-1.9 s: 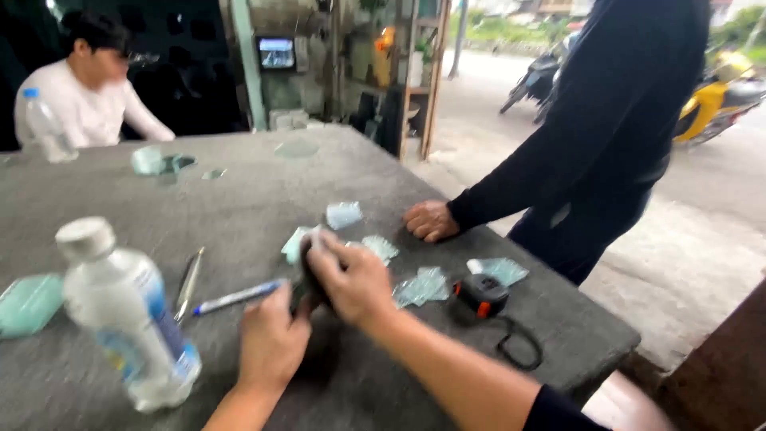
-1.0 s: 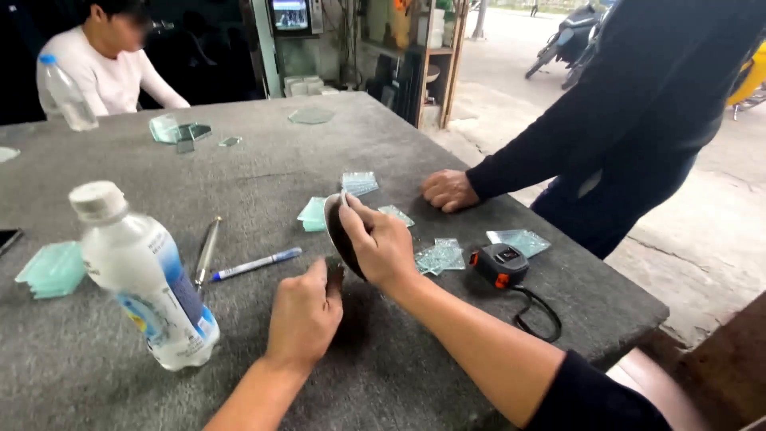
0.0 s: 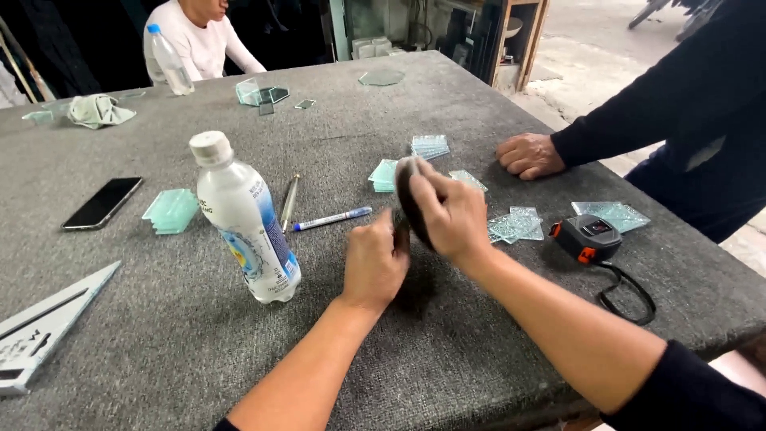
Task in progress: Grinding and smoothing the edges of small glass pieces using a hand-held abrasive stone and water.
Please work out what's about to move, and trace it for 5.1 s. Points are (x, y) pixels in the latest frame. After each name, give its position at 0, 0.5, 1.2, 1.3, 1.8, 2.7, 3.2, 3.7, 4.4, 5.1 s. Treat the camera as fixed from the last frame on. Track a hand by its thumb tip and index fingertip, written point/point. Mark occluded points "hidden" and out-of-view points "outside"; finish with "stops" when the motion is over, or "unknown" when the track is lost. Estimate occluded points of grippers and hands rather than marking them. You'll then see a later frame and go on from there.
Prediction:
round dark abrasive disc: (413, 201) (410, 194) (411, 195) (417, 185) (442, 179) (421, 207) (414, 219) (428, 211) (416, 219) (422, 203)
small tinted glass piece: (401, 230) (396, 220) (393, 219) (398, 222) (401, 204) (386, 225) (382, 229) (397, 221) (386, 222) (392, 224)
left hand: (406, 231)/(403, 228) (402, 225)/(402, 231) (404, 227)/(403, 222) (405, 227)/(402, 219) (397, 209)/(404, 206) (377, 227)/(392, 208) (377, 229)/(387, 218) (380, 227)/(393, 225) (387, 224)/(394, 220) (400, 219)/(402, 222)
right hand: (410, 183)/(410, 160) (413, 176)/(414, 155) (412, 187)/(416, 152) (415, 179)/(420, 148) (445, 151)/(445, 136) (416, 192)/(411, 173) (411, 202)/(403, 181) (415, 192)/(409, 178) (410, 204)/(401, 182) (417, 187)/(419, 163)

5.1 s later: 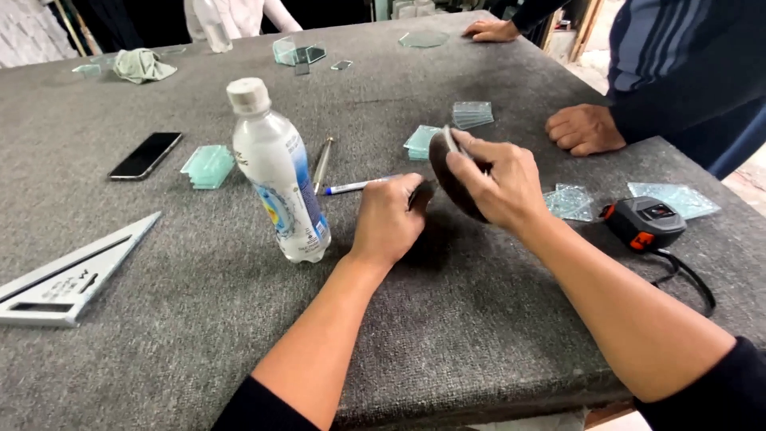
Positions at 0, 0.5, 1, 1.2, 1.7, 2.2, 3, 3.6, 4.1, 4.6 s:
round dark abrasive disc: (455, 175) (438, 186) (409, 205) (409, 201) (473, 153) (450, 162) (466, 150) (436, 175) (461, 162) (439, 185)
small tinted glass piece: (421, 195) (396, 184) (404, 185) (407, 186) (415, 187) (429, 197) (430, 214) (420, 216) (430, 192) (414, 190)
left hand: (430, 191)/(432, 194) (383, 173)/(400, 167) (413, 188)/(426, 193) (415, 191)/(427, 201) (425, 181)/(424, 174) (443, 196)/(433, 202) (439, 213)/(421, 223) (441, 206)/(433, 208) (428, 201)/(428, 194) (419, 184)/(425, 181)
right hand: (451, 157)/(454, 132) (448, 184)/(431, 140) (423, 202)/(411, 152) (425, 207)/(414, 153) (484, 138)/(478, 106) (455, 150)/(453, 119) (466, 134)/(468, 113) (445, 155)/(448, 127) (464, 146)/(466, 119) (437, 174)/(434, 131)

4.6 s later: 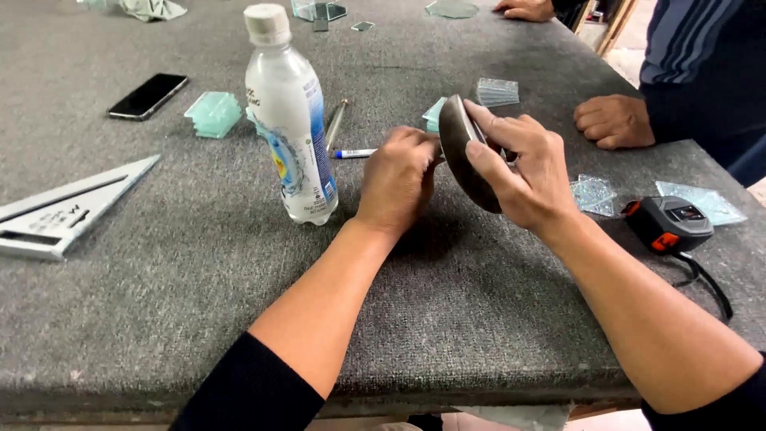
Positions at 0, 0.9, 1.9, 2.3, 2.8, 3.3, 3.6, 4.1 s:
round dark abrasive disc: (467, 153) (481, 166) (498, 133) (491, 130) (462, 143) (483, 137) (461, 147) (483, 134)
small tinted glass piece: (436, 159) (449, 165) (437, 150) (438, 153) (444, 173) (468, 185) (448, 182) (463, 199)
left hand: (442, 153)/(448, 151) (433, 163)/(445, 174) (463, 155)/(452, 152) (465, 157)/(457, 163) (467, 175)/(459, 184) (487, 188)/(478, 194) (462, 184)/(458, 189) (489, 205)/(474, 209)
right hand: (468, 140)/(469, 94) (477, 135)/(479, 116) (510, 111)/(509, 82) (500, 117)/(500, 83) (472, 127)/(473, 91) (489, 113)/(486, 85) (469, 127)/(468, 98) (500, 101)/(498, 80)

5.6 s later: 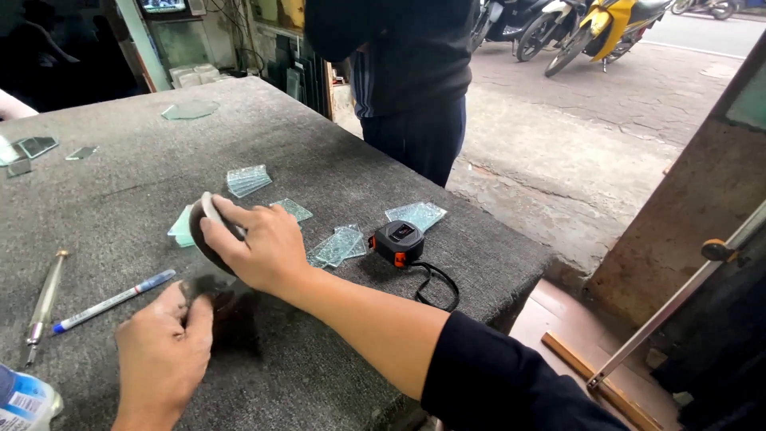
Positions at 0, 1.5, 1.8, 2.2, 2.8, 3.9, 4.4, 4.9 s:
round dark abrasive disc: (212, 235) (212, 244) (205, 248) (261, 221) (189, 252) (171, 275) (179, 267) (186, 261)
small tinted glass piece: (206, 293) (206, 289) (200, 290) (183, 280) (167, 274) (193, 304) (189, 305) (188, 311)
left hand: (207, 294)/(213, 309) (205, 294)/(215, 302) (208, 300)/(212, 306) (184, 280)/(192, 266) (144, 265)/(156, 252) (191, 271)/(212, 269) (198, 268)/(227, 271) (196, 284)/(205, 282)
right hand: (205, 224)/(199, 204) (199, 238)/(202, 208) (192, 240)/(194, 209) (246, 183)/(247, 209) (199, 251)/(172, 207) (171, 283)/(147, 235) (189, 267)/(182, 228) (179, 288)/(164, 243)

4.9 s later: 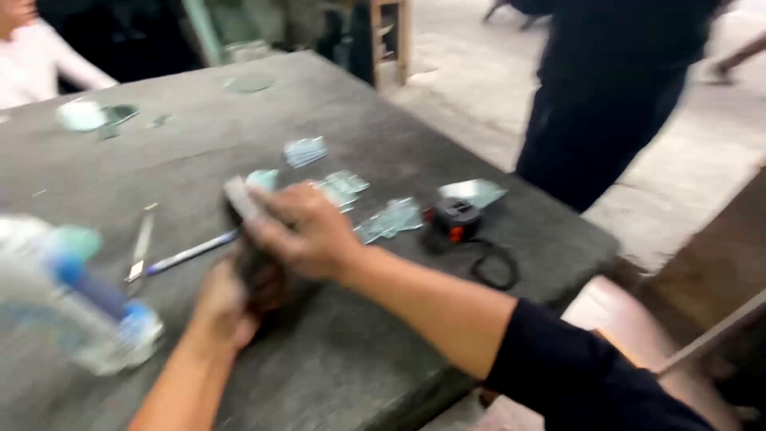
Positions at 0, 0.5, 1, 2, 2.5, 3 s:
round dark abrasive disc: (254, 221) (227, 269) (233, 261) (288, 192) (256, 234) (260, 223)
small tinted glass piece: (249, 269) hidden hidden (260, 255) hidden hidden
left hand: (256, 245)/(263, 245) (233, 239)/(236, 283) (245, 226)/(252, 255) (279, 250)/(286, 243) (279, 259)/(279, 251) (288, 269)/(284, 242)
right hand: (248, 245)/(235, 204) (234, 258)/(215, 213) (238, 250)/(223, 206) (281, 183)/(280, 147) (254, 218)/(250, 180) (261, 205)/(257, 169)

